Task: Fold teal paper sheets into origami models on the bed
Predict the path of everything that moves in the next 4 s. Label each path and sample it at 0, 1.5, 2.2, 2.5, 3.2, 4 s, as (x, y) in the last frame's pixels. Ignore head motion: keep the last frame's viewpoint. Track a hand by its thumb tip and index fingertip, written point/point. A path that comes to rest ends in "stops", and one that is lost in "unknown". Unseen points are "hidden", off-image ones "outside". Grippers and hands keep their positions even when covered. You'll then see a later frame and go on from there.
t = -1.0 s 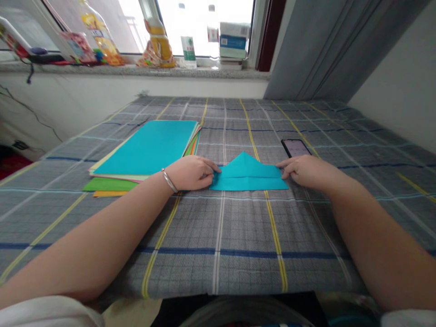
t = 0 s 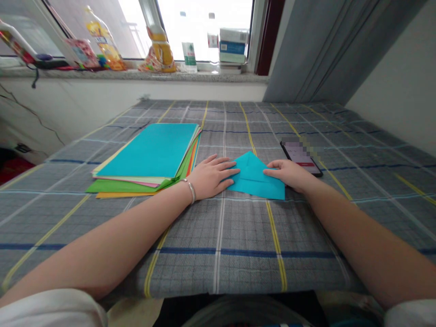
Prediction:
folded teal paper: (249, 178) (254, 142) (253, 154) (248, 151) (250, 159) (245, 171)
left hand: (233, 183)/(240, 172) (243, 180)/(248, 172) (230, 174)/(237, 172) (226, 167)/(230, 166) (225, 162)/(226, 160) (220, 164)/(221, 155)
right hand: (262, 172)/(263, 173) (248, 168)/(253, 171) (265, 165)/(266, 165) (264, 166)/(264, 158) (274, 157)/(270, 152) (268, 165)/(270, 172)

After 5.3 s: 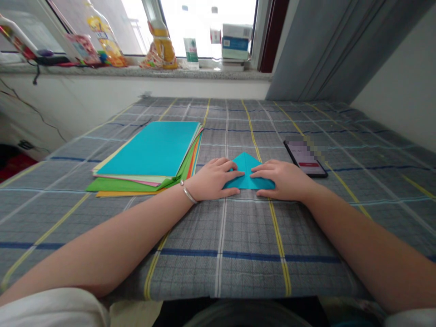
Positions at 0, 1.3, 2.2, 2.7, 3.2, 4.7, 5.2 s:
left hand: (240, 193)/(245, 175) (232, 167)/(229, 165) (248, 168)/(245, 165) (252, 172)/(253, 161) stops
right hand: (257, 194)/(251, 180) (260, 166)/(262, 167) (259, 166)/(263, 167) (261, 166)/(263, 166) (277, 169)/(272, 165) (268, 178)/(264, 181) (285, 178)/(282, 183)

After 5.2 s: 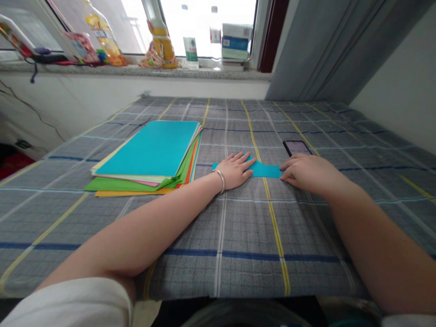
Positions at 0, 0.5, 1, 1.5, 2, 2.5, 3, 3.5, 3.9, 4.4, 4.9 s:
folded teal paper: (249, 168) (248, 168) (247, 166) (245, 166) (244, 167) (247, 164) (248, 162) (247, 160) (245, 155) (248, 160) (249, 161)
left hand: (253, 171)/(255, 159) (254, 172)/(255, 159) (243, 175)/(244, 155) (221, 175)/(224, 154) (214, 175)/(225, 155) (245, 176)/(245, 172) (252, 170)/(246, 171) (244, 165)/(238, 167) (234, 157)/(230, 159) (246, 164)/(243, 165) (244, 163)/(240, 165)
right hand: (284, 178)/(282, 183) (263, 169)/(264, 170) (257, 176)/(257, 171) (258, 175)/(256, 170) (257, 177)/(254, 173) (256, 171)/(256, 173) (253, 171)/(253, 172) (261, 167)/(260, 168) (271, 160)/(271, 162) (254, 168)/(252, 164) (257, 165)/(256, 166)

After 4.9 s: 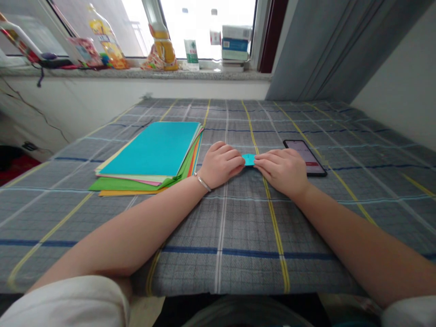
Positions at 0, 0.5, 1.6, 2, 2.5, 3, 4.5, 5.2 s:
folded teal paper: (249, 160) (250, 157) (247, 161) (251, 150) (256, 159) (252, 161) (259, 160) (259, 159)
left hand: (244, 163)/(240, 165) (237, 161)/(234, 163) (227, 154)/(223, 143) (226, 150)/(225, 137) (238, 169)/(245, 167) (239, 172)/(239, 162) (236, 180)/(247, 171) (243, 180)/(246, 167)
right hand: (257, 165)/(256, 166) (267, 159)/(266, 160) (262, 166)/(261, 168) (268, 163)/(262, 157) (280, 158)/(272, 152) (262, 172)/(258, 172) (249, 177)/(252, 180) (251, 176)/(253, 177)

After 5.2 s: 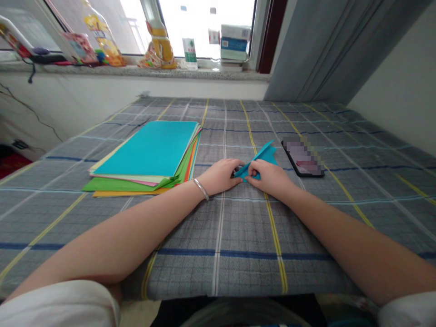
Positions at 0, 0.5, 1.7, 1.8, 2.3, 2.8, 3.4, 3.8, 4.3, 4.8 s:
left hand: (241, 180)/(245, 168) (238, 180)/(245, 168) (238, 182)/(244, 181) (237, 182)/(243, 182) (234, 183)/(238, 184) (227, 186)/(234, 186) (229, 181)/(231, 185) (238, 185)/(245, 176) (242, 189)/(244, 178) (246, 179)/(242, 177)
right hand: (249, 177)/(251, 177) (252, 178)/(244, 184) (261, 177)/(249, 184) (262, 177)/(250, 184) (263, 176)/(254, 183) (264, 176)/(254, 183) (255, 182)/(241, 181) (258, 181)/(252, 179) (261, 179)/(256, 171) (258, 174)/(251, 174)

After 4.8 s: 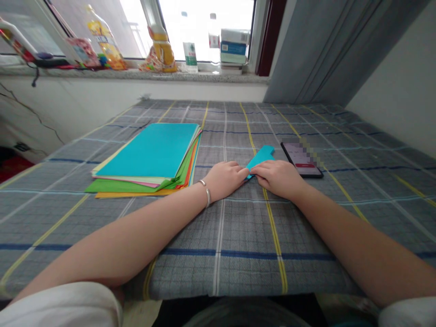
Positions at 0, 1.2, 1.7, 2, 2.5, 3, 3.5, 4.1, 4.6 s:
folded teal paper: (258, 161) (245, 149) (248, 149) (234, 159) (233, 165) stops
left hand: (246, 180)/(242, 178) (246, 175)/(248, 174) (246, 176)/(252, 175) (248, 183)/(248, 180) (246, 183)/(253, 180) (239, 184)/(251, 188) (239, 185)/(253, 187) (228, 185)/(244, 189) (233, 184)/(244, 186)
right hand: (258, 175)/(250, 175) (255, 167)/(257, 163) (257, 166)/(260, 155) (252, 172)/(247, 163) (252, 176)/(249, 162) (260, 182)/(255, 160) (261, 182)/(254, 189) (271, 182)/(262, 191) (263, 181)/(252, 186)

